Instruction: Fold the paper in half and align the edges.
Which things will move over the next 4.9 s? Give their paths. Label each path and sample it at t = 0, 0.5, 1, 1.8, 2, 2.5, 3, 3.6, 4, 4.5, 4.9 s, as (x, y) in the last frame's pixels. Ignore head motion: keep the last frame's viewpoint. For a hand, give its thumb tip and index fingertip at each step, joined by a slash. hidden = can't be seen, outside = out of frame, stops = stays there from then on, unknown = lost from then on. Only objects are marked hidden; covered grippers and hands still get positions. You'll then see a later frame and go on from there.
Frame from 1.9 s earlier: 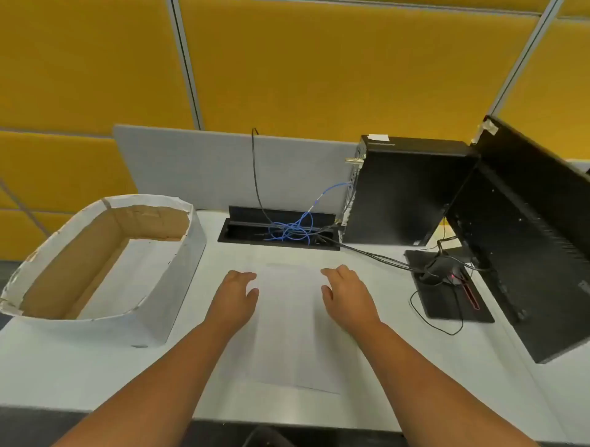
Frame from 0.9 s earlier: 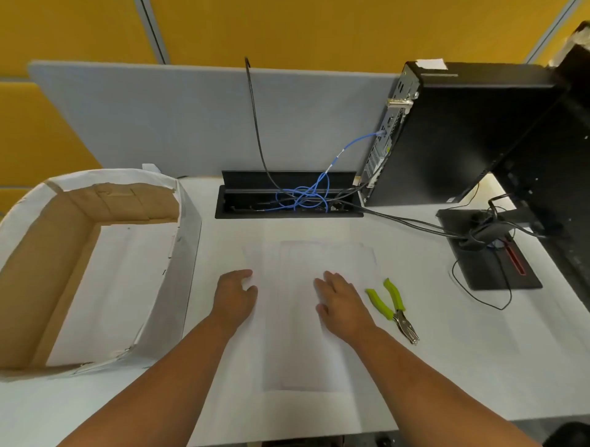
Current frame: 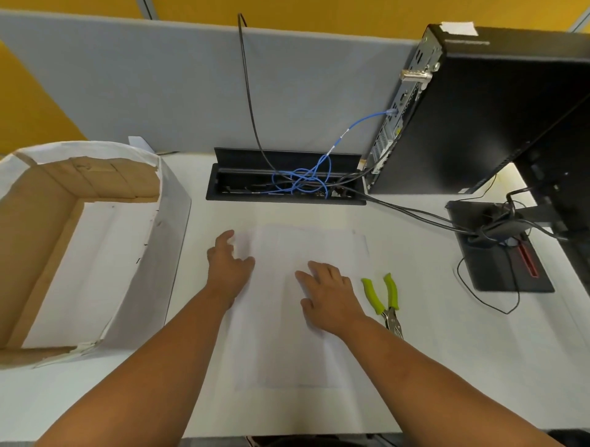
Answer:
stack of white paper sheets: (291, 308) (291, 313) (294, 314) (299, 321) (299, 317) (294, 318) (297, 319) (300, 316) (301, 318) (300, 318) (295, 316)
left hand: (253, 256)/(232, 232) (251, 258)/(236, 231) (249, 267)/(239, 248) (268, 261)/(261, 260) (261, 260)/(257, 263) (252, 255)/(247, 248) (261, 249)/(266, 250) (263, 249)/(259, 238) (266, 248)/(256, 225) (261, 246)/(257, 227) (267, 256)/(247, 230)
right hand: (306, 297)/(300, 270) (310, 307)/(301, 277) (310, 307)/(301, 278) (294, 283)/(289, 257) (290, 259)/(287, 234) (288, 241)/(284, 241) (286, 237)/(281, 236) (282, 243)/(270, 232) (281, 243)/(275, 233) (278, 232)/(276, 232) (283, 234)/(277, 218)

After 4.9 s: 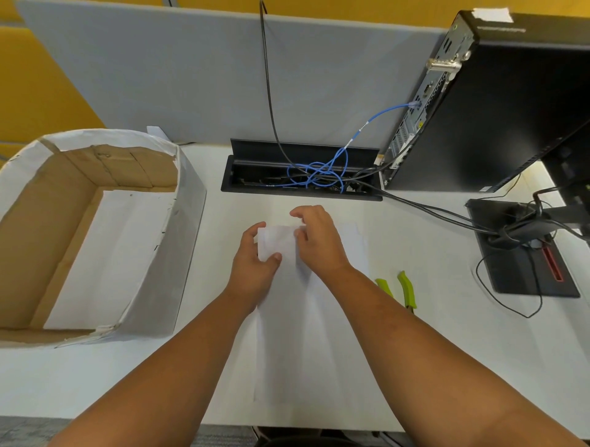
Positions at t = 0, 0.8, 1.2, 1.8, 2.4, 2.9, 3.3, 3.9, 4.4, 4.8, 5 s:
stack of white paper sheets: (307, 310) (292, 263) (294, 204) (296, 211) (293, 210) (293, 211) (292, 217) (294, 220) (296, 214) stops
left hand: (282, 248)/(262, 222) (239, 213)/(235, 190) (238, 163)/(218, 133) (244, 196)/(239, 177) (235, 166)/(225, 152) (227, 163)/(229, 149) (220, 161)/(225, 152) (210, 163)/(220, 153) (229, 166)/(224, 142) (225, 166)/(230, 156) (223, 164)/(227, 156)
right hand: (298, 227)/(292, 211) (343, 207)/(347, 197) (350, 169)/(353, 153) (350, 174)/(359, 159) (366, 150)/(359, 146) (365, 154)/(353, 134) (366, 156)/(354, 144) (369, 155)/(357, 147) (370, 155)/(359, 141) (369, 155)/(354, 138) (354, 162)/(370, 130)

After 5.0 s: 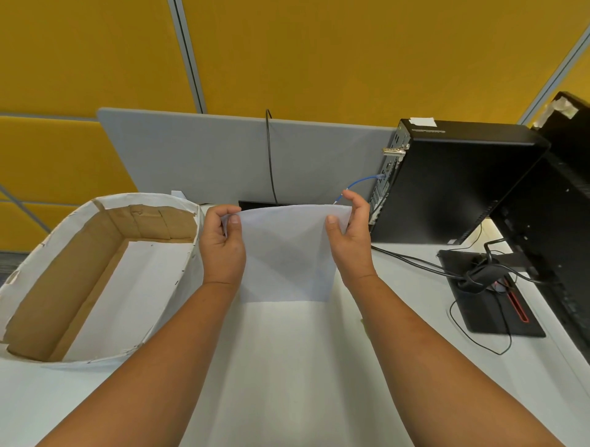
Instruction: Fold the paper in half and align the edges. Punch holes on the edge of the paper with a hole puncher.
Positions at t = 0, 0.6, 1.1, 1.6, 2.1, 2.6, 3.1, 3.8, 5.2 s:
stack of white paper sheets: (287, 253) (294, 282) (294, 332) (293, 343) (294, 338) (297, 335) (298, 337) (295, 346) (296, 354)
green-handled hole puncher: hidden (375, 316) (375, 316) (375, 316) (375, 316) (375, 316) (375, 316) hidden (309, 255)
left hand: (236, 217)/(240, 211) (251, 239)/(253, 238) (258, 281)/(251, 274) (256, 293)/(256, 288) (257, 291)/(255, 286) (260, 293)/(259, 286) (262, 297)/(260, 287) (258, 301)/(258, 294) (266, 303)/(267, 299)
right hand: (330, 216)/(340, 194) (338, 237)/(334, 228) (339, 281)/(341, 262) (341, 277)/(334, 270) (338, 290)/(343, 299) (341, 287)/(343, 295) (344, 291)/(345, 298) (362, 327)/(362, 305) (327, 245)/(326, 241)

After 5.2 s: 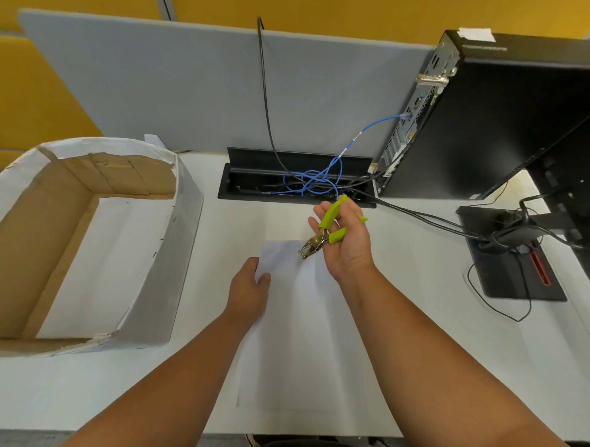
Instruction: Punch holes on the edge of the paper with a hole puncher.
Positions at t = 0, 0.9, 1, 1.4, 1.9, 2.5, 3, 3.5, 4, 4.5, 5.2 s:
stack of white paper sheets: (300, 324) (296, 327) (296, 326) (296, 326) (295, 327) (294, 329) (294, 330) (294, 331) (301, 336) (302, 342) (301, 343)
green-handled hole puncher: (326, 229) (304, 219) (303, 219) (297, 220) (295, 218) (292, 220) (291, 222) (292, 222) (293, 227) (301, 231) (305, 235)
left hand: (264, 270)/(266, 266) (263, 270)/(264, 263) (264, 269)/(265, 262) (267, 266)/(266, 259) (267, 268)/(267, 262) (268, 269)/(269, 264) (266, 272)/(269, 266) (269, 270)/(269, 266) (275, 263)/(274, 272) (278, 266)/(275, 273) (279, 268)/(276, 268)
right hand: (337, 205)/(336, 199) (321, 195)/(314, 185) (317, 195)/(311, 185) (310, 193)/(298, 191) (308, 189)/(297, 189) (303, 189)/(294, 192) (302, 188)/(293, 199) (300, 188)/(293, 200) (300, 194)/(292, 190) (309, 201)/(295, 209) (311, 205)/(298, 207)

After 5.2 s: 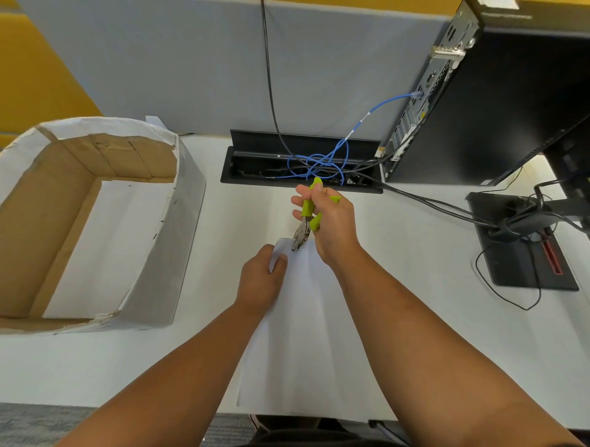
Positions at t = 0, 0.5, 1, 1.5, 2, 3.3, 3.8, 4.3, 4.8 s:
stack of white paper sheets: (303, 327) (298, 330) (301, 329) (301, 330) (306, 328) (314, 344) stops
green-handled hole puncher: (308, 218) (305, 220) (304, 222) (319, 222) (328, 224) (332, 235) stops
left hand: (282, 253)/(279, 253) (284, 245)/(282, 248) (278, 245)/(276, 257) (275, 248)/(275, 256) (276, 249)/(274, 257) (282, 261)/(288, 262) stops
right hand: (315, 188)/(302, 190) (308, 191)/(297, 191) (299, 198)/(296, 194) (319, 190)/(312, 192) (331, 186)/(321, 196) (335, 200)/(326, 197) (335, 203)/(327, 201) (335, 206)/(330, 208) (337, 205)/(331, 208)

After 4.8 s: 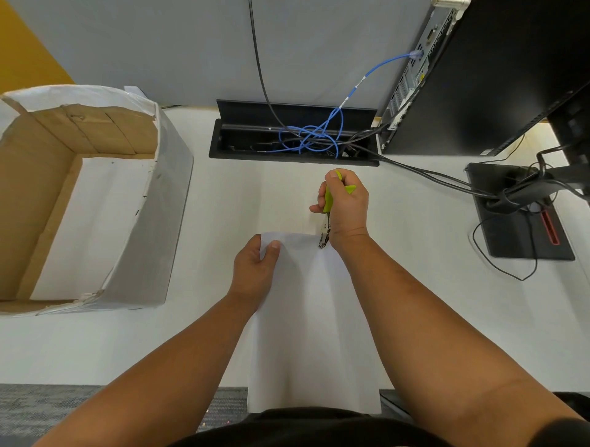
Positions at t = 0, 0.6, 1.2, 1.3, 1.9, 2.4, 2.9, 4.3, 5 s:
green-handled hole puncher: (328, 211) (328, 211) (328, 214) (328, 215) (320, 218) (322, 215) (319, 216) (313, 217) (312, 218)
left hand: (276, 239)/(281, 238) (276, 239)/(281, 237) (277, 241)/(282, 243) (277, 243)/(279, 250) (306, 241)/(306, 242) (304, 237)/(302, 246) (299, 237)/(300, 245) (289, 238)/(291, 252) (295, 244)/(292, 251)
right hand: (330, 177)/(324, 180) (330, 178)/(324, 182) (333, 180)/(329, 188) (332, 182)/(330, 190) (319, 181)/(318, 189) (326, 178)/(332, 180) (321, 185)/(310, 190) (306, 212)/(296, 192) (306, 216)/(292, 196)

